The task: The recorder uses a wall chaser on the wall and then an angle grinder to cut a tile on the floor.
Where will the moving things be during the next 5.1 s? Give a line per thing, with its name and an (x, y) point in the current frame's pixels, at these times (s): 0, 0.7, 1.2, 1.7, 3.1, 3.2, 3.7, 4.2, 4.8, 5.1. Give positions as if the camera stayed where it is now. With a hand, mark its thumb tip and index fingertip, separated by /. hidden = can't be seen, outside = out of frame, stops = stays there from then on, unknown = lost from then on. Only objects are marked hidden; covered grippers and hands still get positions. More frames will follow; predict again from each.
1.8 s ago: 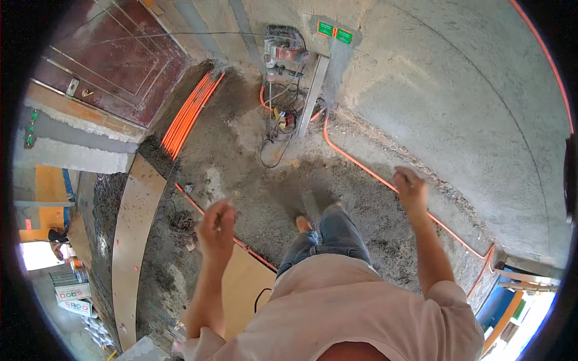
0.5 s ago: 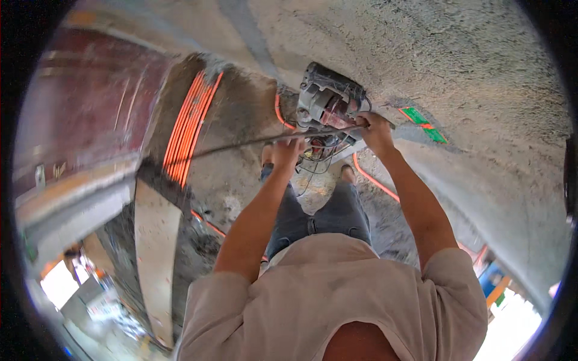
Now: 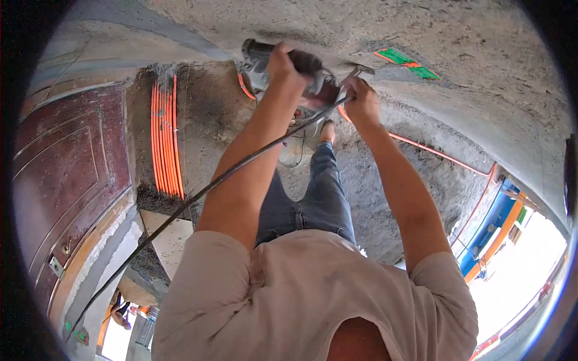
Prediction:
red and grey hammer drill: (294, 79) (211, 205) (179, 183) (199, 82) (245, 128) stops
long metal straightedge: (355, 75) (355, 75) (355, 75) (355, 75) (349, 106) (357, 109) (400, 115) (402, 123) stops
angle grinder with red disc: (302, 101) (302, 101) (302, 101) (302, 101) (302, 101) (302, 101) (302, 101) (302, 101) (348, 132) (367, 165)
yellow power strip: (274, 112) (274, 112) (274, 112) (274, 112) (274, 112) (274, 112) (274, 112) (274, 112) (312, 134) (329, 160)
long black extension cable: (280, 141) (270, 226) (238, 207) (229, 113) (210, 164) stops
left hand: (292, 45)/(292, 47) (187, 202)/(192, 201) (154, 165)/(156, 166) (162, 54)/(170, 51) (232, 191)/(233, 186) (250, 195)/(251, 190) (325, 211)/(326, 209) (363, 187)/(356, 185) (361, 187)/(356, 187) (372, 185)/(373, 184)
right hand: (349, 92)/(345, 83) (319, 177)/(314, 166) (275, 196)/(265, 184) (269, 139)/(273, 132) (362, 92)/(371, 93) (379, 99)/(385, 97) (438, 105)/(439, 103) (329, 95)/(322, 88) (354, 132)/(356, 124) (379, 162)/(385, 158)

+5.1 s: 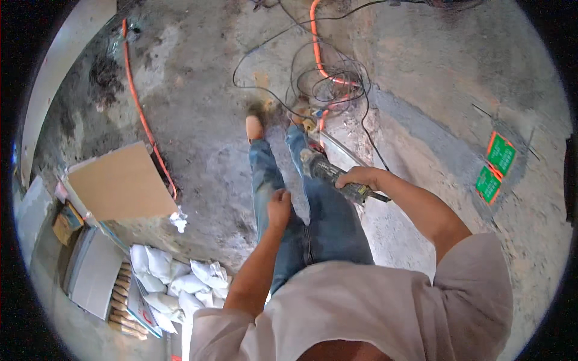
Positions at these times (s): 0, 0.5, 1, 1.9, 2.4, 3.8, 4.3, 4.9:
angle grinder with red disc: (332, 174) (305, 254) (268, 306) (234, 322) outside outside (220, 351) (261, 226)
yellow power strip: (310, 122) (250, 162) (241, 153) (227, 141) (250, 81) stops
left hand: (291, 193)/(289, 192) (281, 219)/(293, 210) (255, 280)/(248, 269) (248, 310)/(225, 300) outside outside outside/(209, 355) (282, 198)/(286, 179)
right hand: (340, 185)/(341, 190) (318, 258)/(328, 242) (252, 232)/(262, 233) (185, 207)/(188, 204) (207, 237)/(185, 230) unknown

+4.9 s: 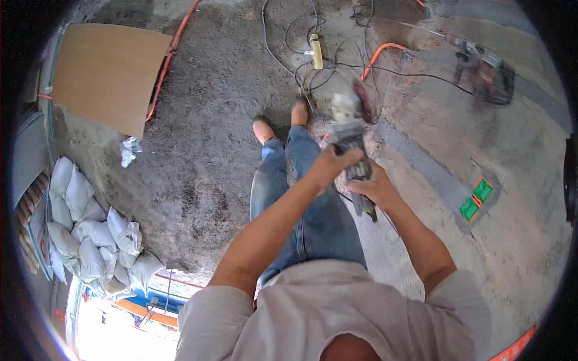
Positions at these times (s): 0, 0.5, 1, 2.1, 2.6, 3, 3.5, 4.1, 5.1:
angle grinder with red disc: (352, 149) (353, 130) (341, 114) (245, 105) (170, 241) outside (119, 353) (95, 335) hidden
left hand: (349, 145)/(346, 136) (309, 100)/(298, 103) (318, 94)/(311, 94) (252, 102)/(249, 101) (143, 252)/(157, 215) outside outside/(107, 350) (96, 350)/(86, 335) unknown
right hand: (348, 187)/(351, 165) (348, 146)/(356, 145) (341, 128)/(349, 125) (354, 107)/(344, 111) (296, 159)/(286, 151) (390, 72)/(386, 72) unknown

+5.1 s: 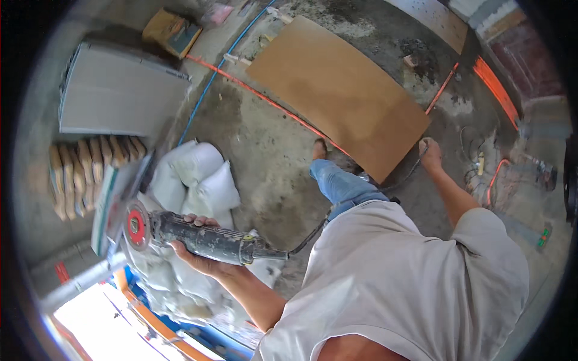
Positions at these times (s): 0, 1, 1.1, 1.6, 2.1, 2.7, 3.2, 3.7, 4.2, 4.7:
angle grinder with red disc: (194, 237) (178, 41) (191, 37) (230, 48) (242, 34) (230, 34) (245, 41) (270, 41) (301, 36) (311, 33)
left hand: (173, 244)/(179, 218) (175, 33)/(187, 38) (191, 30)/(201, 37) (236, 48)/(237, 50) (245, 36)/(245, 38) (233, 33)/(233, 35) (248, 40)/(249, 45) (274, 41)/(274, 43) (306, 37)/(306, 38) (316, 34)/(316, 33)
right hand: (420, 142)/(422, 139) (290, 146)/(294, 142) (260, 117)/(263, 110) (212, 76)/(230, 79) (225, 56)/(237, 61) (203, 127)/(205, 129) (255, 112)/(249, 107) (340, 135)/(337, 134) (329, 133)/(324, 133) (332, 136)/(331, 138)

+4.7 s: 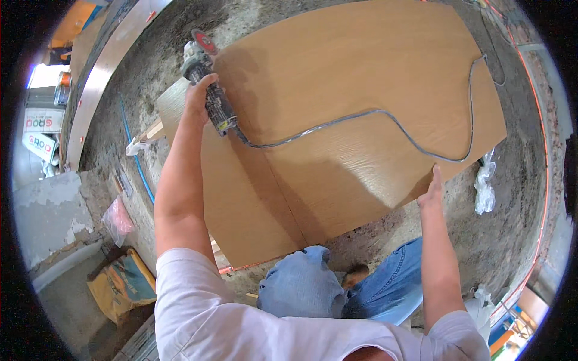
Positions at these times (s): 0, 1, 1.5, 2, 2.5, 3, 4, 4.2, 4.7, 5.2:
right hand: (436, 164)/(427, 163) (437, 166)/(430, 171) stops

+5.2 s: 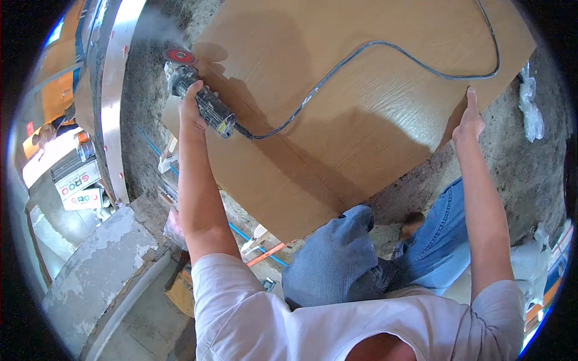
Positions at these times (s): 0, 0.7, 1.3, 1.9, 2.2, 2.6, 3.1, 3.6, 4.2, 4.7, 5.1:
angle grinder with red disc: (199, 95) (197, 100) (203, 103) (203, 105) (202, 106) (207, 108) (207, 110) (209, 114) (211, 117) (217, 119) (219, 122)
left hand: (200, 83)/(203, 85) (203, 89)/(206, 90) (206, 91)/(209, 93) (207, 93)/(210, 95) (207, 96)/(210, 96) (210, 99)/(211, 98) (211, 102)/(213, 101) (214, 105)/(216, 105) (217, 109)/(219, 108) (221, 110)/(223, 111) (223, 114)/(225, 113)

